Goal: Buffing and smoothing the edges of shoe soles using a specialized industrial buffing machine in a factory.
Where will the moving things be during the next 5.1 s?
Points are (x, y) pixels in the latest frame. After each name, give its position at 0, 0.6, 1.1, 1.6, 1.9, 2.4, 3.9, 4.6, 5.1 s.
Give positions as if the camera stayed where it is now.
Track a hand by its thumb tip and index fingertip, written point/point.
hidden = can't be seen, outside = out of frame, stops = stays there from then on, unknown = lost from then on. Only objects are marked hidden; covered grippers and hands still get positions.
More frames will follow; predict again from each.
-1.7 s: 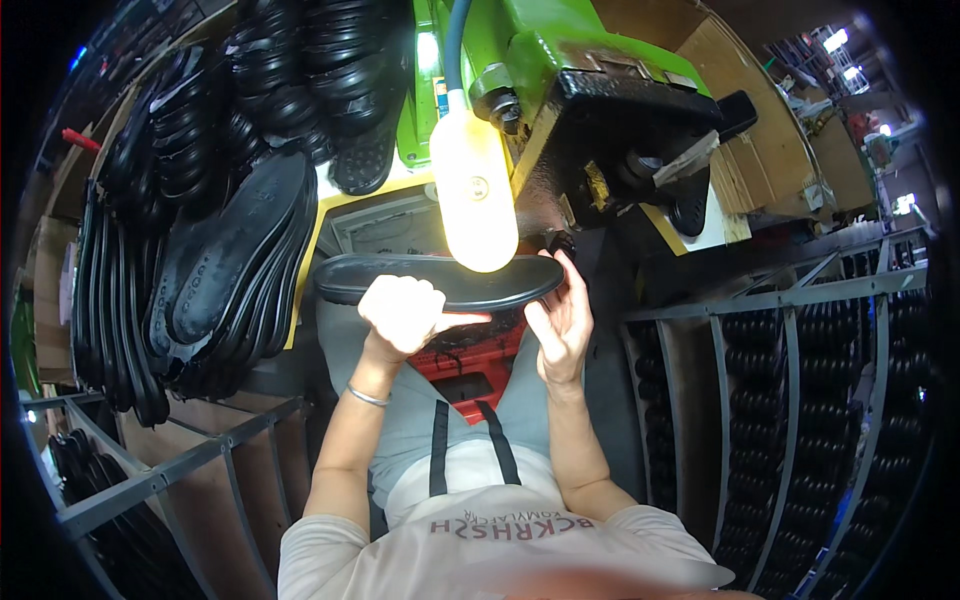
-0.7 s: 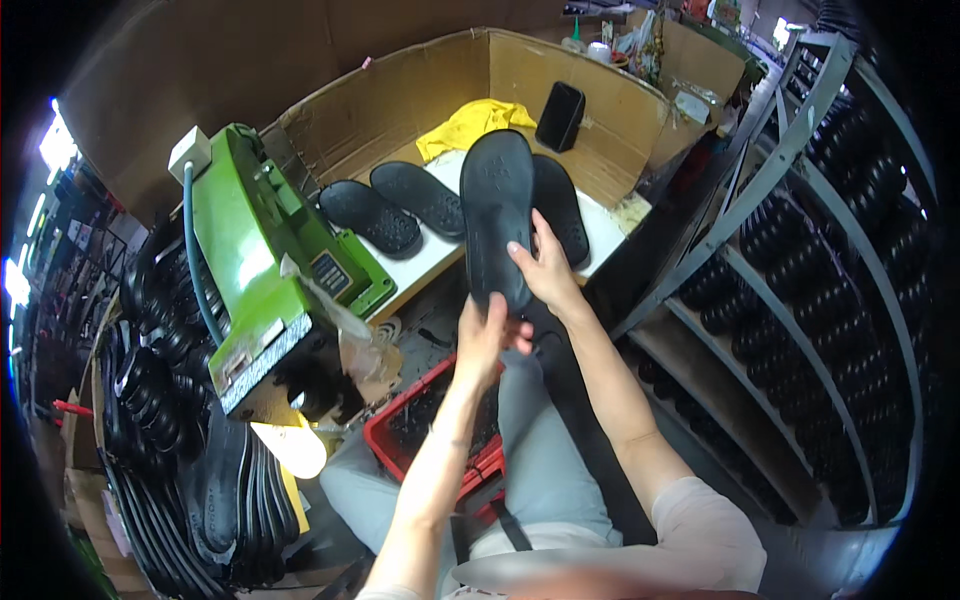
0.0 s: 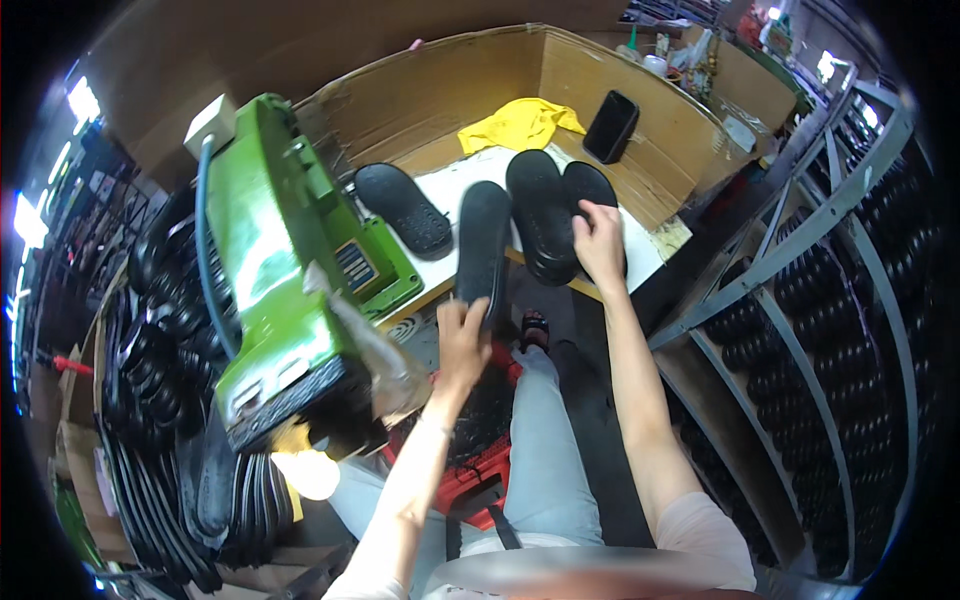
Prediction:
black shoe sole: (482, 255) (484, 369) (599, 213) (594, 222) stops
black shoe sole: (402, 208) (402, 208) (404, 202) (463, 315) (451, 428) (421, 409) (437, 397) (407, 419) (366, 442)
left hand: (481, 333)/(480, 305) (491, 472)/(499, 465) (475, 274)/(444, 234) (473, 392)/(458, 376) (431, 485)/(413, 466) (389, 459)/(364, 427) (433, 411)/(413, 401) (367, 446)/(342, 438) (351, 465)/(335, 455)
right hand: (580, 220)/(581, 210) (502, 404)/(518, 338) (612, 231)/(618, 201) (601, 293)/(606, 265) (501, 399)/(527, 313) (487, 373)/(525, 312) (467, 396)/(466, 371) (495, 383)/(533, 327) (424, 426)/(430, 391)

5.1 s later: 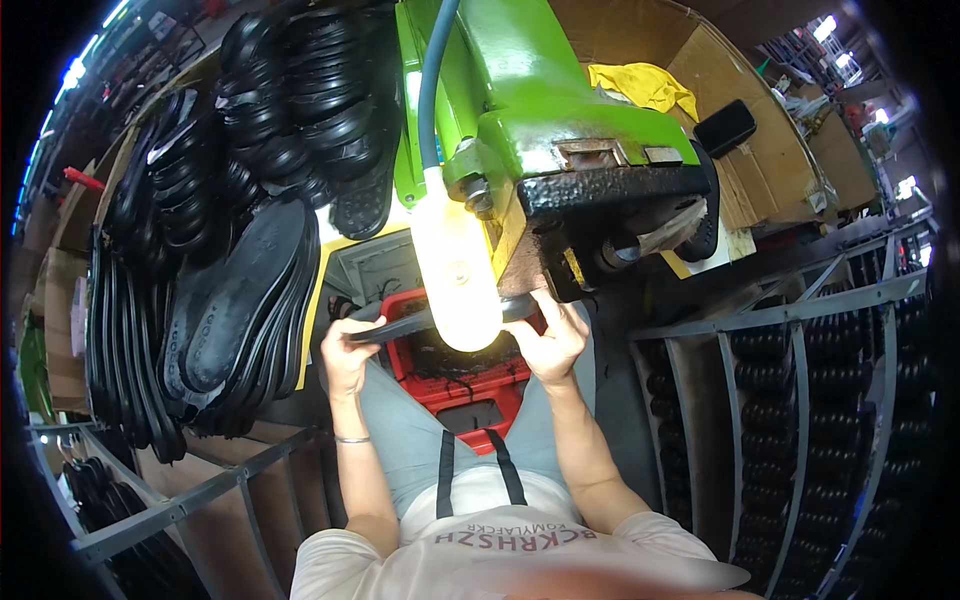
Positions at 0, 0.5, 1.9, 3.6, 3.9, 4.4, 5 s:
black shoe sole: (442, 316) (506, 308) (521, 382) (701, 229) stops
black shoe sole: (245, 292) (245, 292) (245, 292) (467, 360) (534, 315) (436, 325) (447, 312)
left hand: (381, 344)/(366, 329) (496, 316)/(475, 286) (490, 426)/(503, 415) (391, 377)/(374, 368) (480, 339)/(438, 307) (396, 349)/(359, 322) (467, 320)/(453, 310)
right hand: (499, 320)/(531, 284) (507, 305)/(521, 280) (523, 364)/(513, 357) (549, 336)/(576, 266) (595, 292)/(641, 237) (503, 312)/(568, 253) (482, 313)/(541, 278)

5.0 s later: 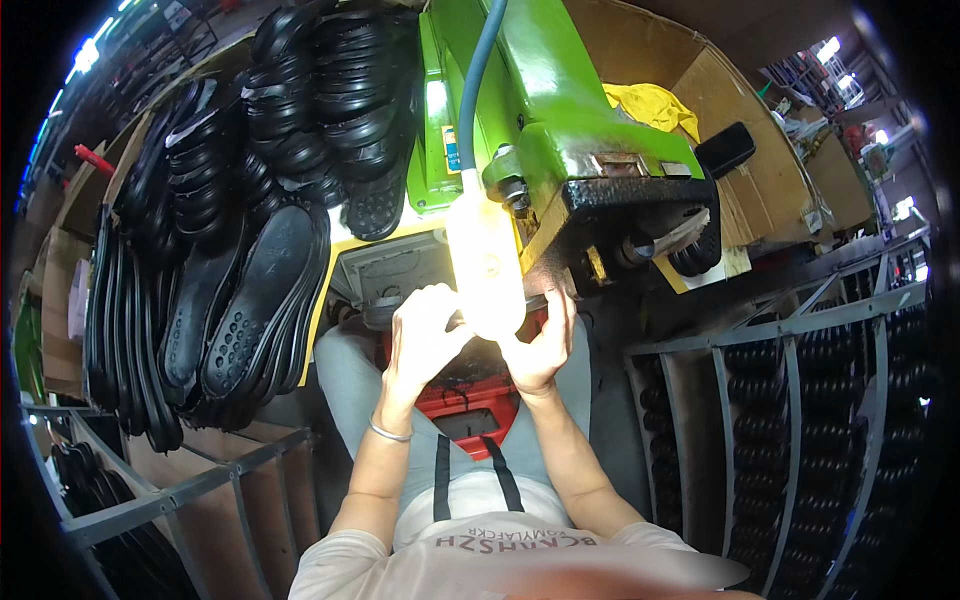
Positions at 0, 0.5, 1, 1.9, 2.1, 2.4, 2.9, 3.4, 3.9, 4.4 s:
black shoe sole: (465, 309) (435, 298) (418, 309) (434, 306) (441, 294) (442, 291) (448, 305) (509, 302) (515, 306) (535, 306)
left hand: (476, 324)/(462, 313) (472, 336)/(477, 322) (451, 357)/(465, 338) (500, 352)/(485, 321) (515, 329)/(500, 294) (506, 328)/(486, 297) (457, 318)/(447, 311) (491, 322)/(479, 299) (494, 322)/(476, 301) (461, 319)/(442, 303)
right hand: (491, 317)/(550, 285) (526, 325)/(557, 321) (539, 337)/(542, 332) (520, 330)/(548, 298) (535, 312)/(572, 278) (531, 312)/(566, 285) (513, 315)/(542, 296) (517, 311)/(544, 285) (548, 314)/(560, 294) (595, 309)/(636, 280)

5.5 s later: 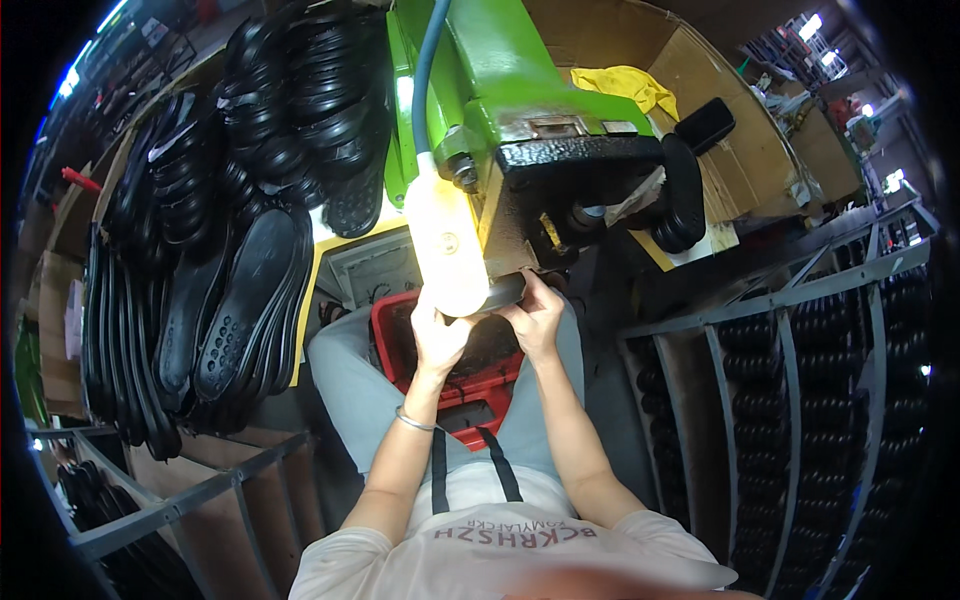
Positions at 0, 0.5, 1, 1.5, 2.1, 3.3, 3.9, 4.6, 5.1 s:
black shoe sole: (495, 292) (530, 283) (445, 305) (535, 364) (502, 392) (481, 394) (469, 395) (458, 333) (419, 281)
left hand: (487, 312)/(462, 284) (494, 318)/(462, 284) (383, 355)/(350, 326) (475, 395)/(473, 365) (459, 356)/(465, 335) (435, 346)/(455, 336) (458, 331)/(475, 329) (480, 366)/(462, 333) (443, 318)/(452, 300)
right hand: (488, 305)/(510, 268) (592, 277)/(618, 267) (507, 298)/(553, 259) (552, 406)/(572, 338) (538, 441)/(540, 372) (526, 452)/(521, 398) (524, 393)/(531, 343) (535, 340)/(549, 312) (517, 305)/(540, 269)

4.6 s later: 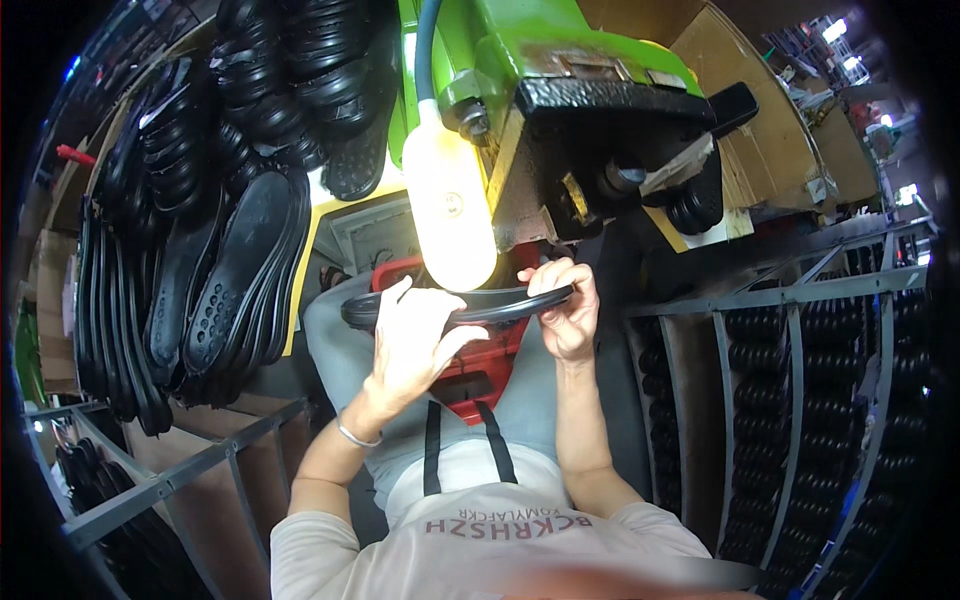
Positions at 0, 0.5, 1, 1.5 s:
black shoe sole: (458, 306) (418, 249) (420, 246) (427, 259)
left hand: (479, 342)/(462, 306) (442, 289)/(452, 271) (453, 286)/(453, 256) (428, 290)/(433, 278)
right hand: (540, 317)/(556, 288) (521, 278)/(548, 241) (526, 265)/(552, 234) (499, 274)/(533, 243)

